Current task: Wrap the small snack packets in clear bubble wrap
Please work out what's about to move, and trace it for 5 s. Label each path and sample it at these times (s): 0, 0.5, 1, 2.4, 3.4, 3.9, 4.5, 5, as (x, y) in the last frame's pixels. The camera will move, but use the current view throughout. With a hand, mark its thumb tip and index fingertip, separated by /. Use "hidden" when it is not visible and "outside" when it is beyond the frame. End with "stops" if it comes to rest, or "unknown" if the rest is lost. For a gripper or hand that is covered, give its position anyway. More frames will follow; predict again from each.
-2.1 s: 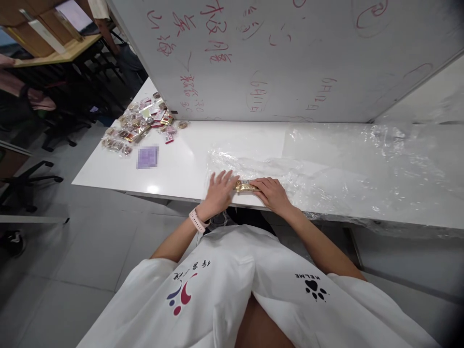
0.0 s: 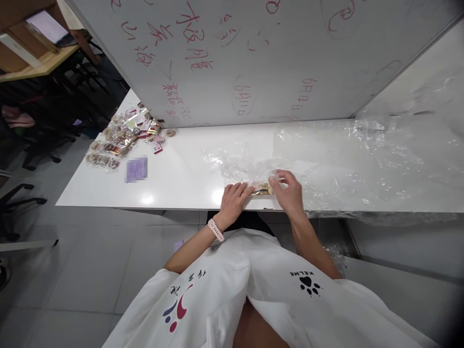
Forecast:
gold snack packet: (260, 189) (252, 194) (248, 184) (241, 182) (414, 98) hidden hidden hidden
clear bubble wrap sheet: (250, 174) (247, 179) (245, 176) (240, 180) (415, 96) hidden hidden hidden
clear bubble wrap sheet: (303, 144) (303, 144) (303, 144) (303, 144) (303, 144) (303, 144) (306, 149) (299, 155)
left hand: (243, 195)/(254, 188) (243, 194)/(249, 187) (244, 186)/(244, 183) (235, 175)/(228, 173) (224, 186)/(219, 181) (223, 187)/(224, 183) (223, 186)/(226, 185) (222, 189)/(226, 188)
right hand: (269, 178)/(270, 179) (256, 199)/(247, 191) (250, 190)/(251, 181) (247, 187)/(242, 176) (404, 109)/(413, 104) unknown

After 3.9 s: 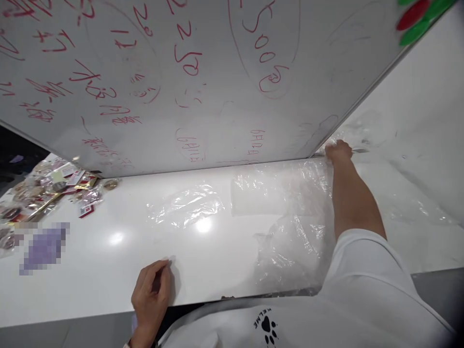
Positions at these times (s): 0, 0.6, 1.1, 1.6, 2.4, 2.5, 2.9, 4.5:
clear bubble wrap sheet: (272, 190) (271, 195) (261, 210) (236, 213) (192, 241) stops
left hand: (166, 270)/(167, 263) (166, 269)/(171, 264) (165, 273)/(171, 268) (87, 263)/(91, 251) (103, 207)/(91, 193) (104, 206)/(93, 194) (93, 221)/(87, 203) unknown

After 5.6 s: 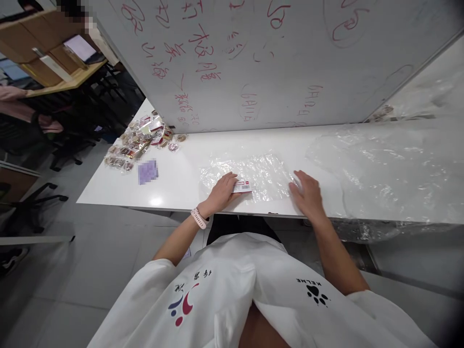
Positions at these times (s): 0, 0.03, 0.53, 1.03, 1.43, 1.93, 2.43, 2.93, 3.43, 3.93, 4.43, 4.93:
left hand: (242, 193)/(241, 181) (245, 192)/(242, 181) (245, 194)/(242, 183) (242, 195)/(244, 189) (240, 195)/(242, 187) (239, 212)/(246, 210) (236, 200)/(241, 200) (235, 188)/(239, 190) (235, 186)/(237, 190) (232, 182)/(235, 185) (235, 201)/(240, 193) (236, 185)/(237, 181)
right hand: (293, 184)/(293, 173) (288, 186)/(288, 174) (287, 188)/(285, 182) (288, 188)/(287, 180) (245, 189)/(237, 180) (245, 193)/(239, 184) (246, 193)/(236, 186) (252, 197)/(241, 189) (266, 185)/(273, 190) (242, 196)/(235, 192) (241, 194)/(236, 189) (243, 185)/(238, 181)

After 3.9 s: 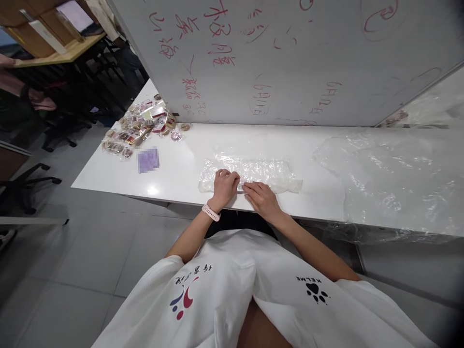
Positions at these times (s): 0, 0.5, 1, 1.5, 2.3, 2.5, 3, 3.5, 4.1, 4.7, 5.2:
clear bubble wrap sheet: (249, 176) (248, 175) (247, 172) (247, 167) (243, 167) (244, 167) (243, 168) (245, 170) (255, 167) (257, 170) (263, 173)
red and white snack packet: (242, 189) (242, 187) (244, 179) (244, 172) (242, 171) (242, 171) (240, 171) (241, 173) hidden hidden hidden
left hand: (236, 178)/(239, 181) (239, 198)/(245, 190) (240, 182)/(241, 178) (241, 166)/(237, 165) (205, 162)/(201, 163) (205, 165)/(203, 159) (202, 167)/(198, 171) (223, 170)/(221, 173) (249, 175)/(250, 162) (253, 185)/(255, 169) (253, 185)/(257, 173)
right hand: (247, 194)/(240, 188) (245, 191)/(240, 185) (248, 182)/(243, 177) (248, 165)/(247, 164) (246, 170)/(243, 169) (246, 170)/(243, 169) (244, 171)/(241, 170) (239, 175)/(240, 169) (246, 176)/(243, 179) (281, 169)/(282, 175) (288, 184)/(290, 191)

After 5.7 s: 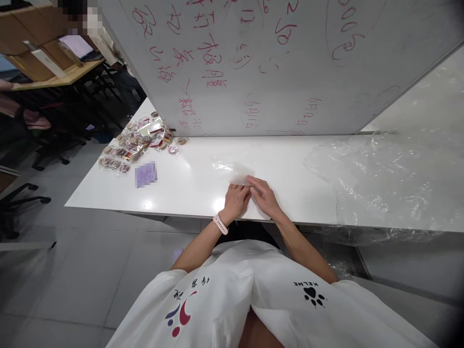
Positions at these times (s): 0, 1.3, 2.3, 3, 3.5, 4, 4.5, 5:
clear bubble wrap sheet: (241, 178) (243, 184) (249, 198) (267, 195) (378, 135) (369, 128) (372, 131) (372, 131)
red and white snack packet: hidden (243, 186) (249, 200) (267, 195) (379, 137) (370, 128) stops
large clear bubble wrap sheet: (376, 184) (376, 184) (376, 184) (376, 184) (376, 184) (376, 184) (376, 184) (352, 179)
left hand: (250, 193)/(252, 190) (240, 187)/(235, 187) (248, 199)/(249, 195) (278, 193)/(270, 189) (237, 195)/(233, 185) (236, 197)/(239, 187) (237, 197)/(238, 189) (238, 200)/(240, 194)
right hand: (252, 188)/(246, 179) (248, 189)/(247, 183) (250, 208)/(253, 204) (277, 203)/(276, 197) (380, 127)/(385, 131) (369, 124)/(373, 124) (339, 190)/(345, 182) unknown

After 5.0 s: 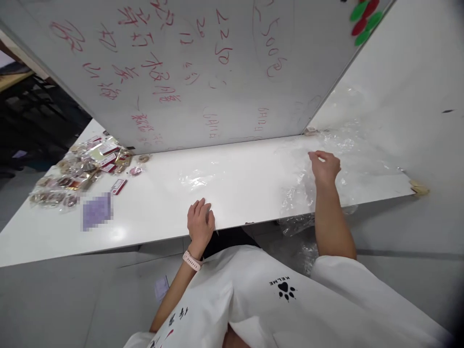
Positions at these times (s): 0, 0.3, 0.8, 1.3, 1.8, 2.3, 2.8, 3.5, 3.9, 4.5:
flat purple packet: (96, 210) (96, 210) (96, 210) (96, 210) (96, 210) (105, 215) (128, 187) (152, 193) stops
large clear bubble wrap sheet: (304, 173) (290, 173) (218, 191) (232, 194) stops
left hand: (211, 213)/(213, 206) (210, 210)/(211, 205) (189, 204)/(192, 201) (167, 220)/(164, 214) (114, 204)/(91, 200) (108, 210)/(85, 206) (125, 176)/(124, 186) (138, 168)/(137, 159) (152, 164)/(150, 157) unknown

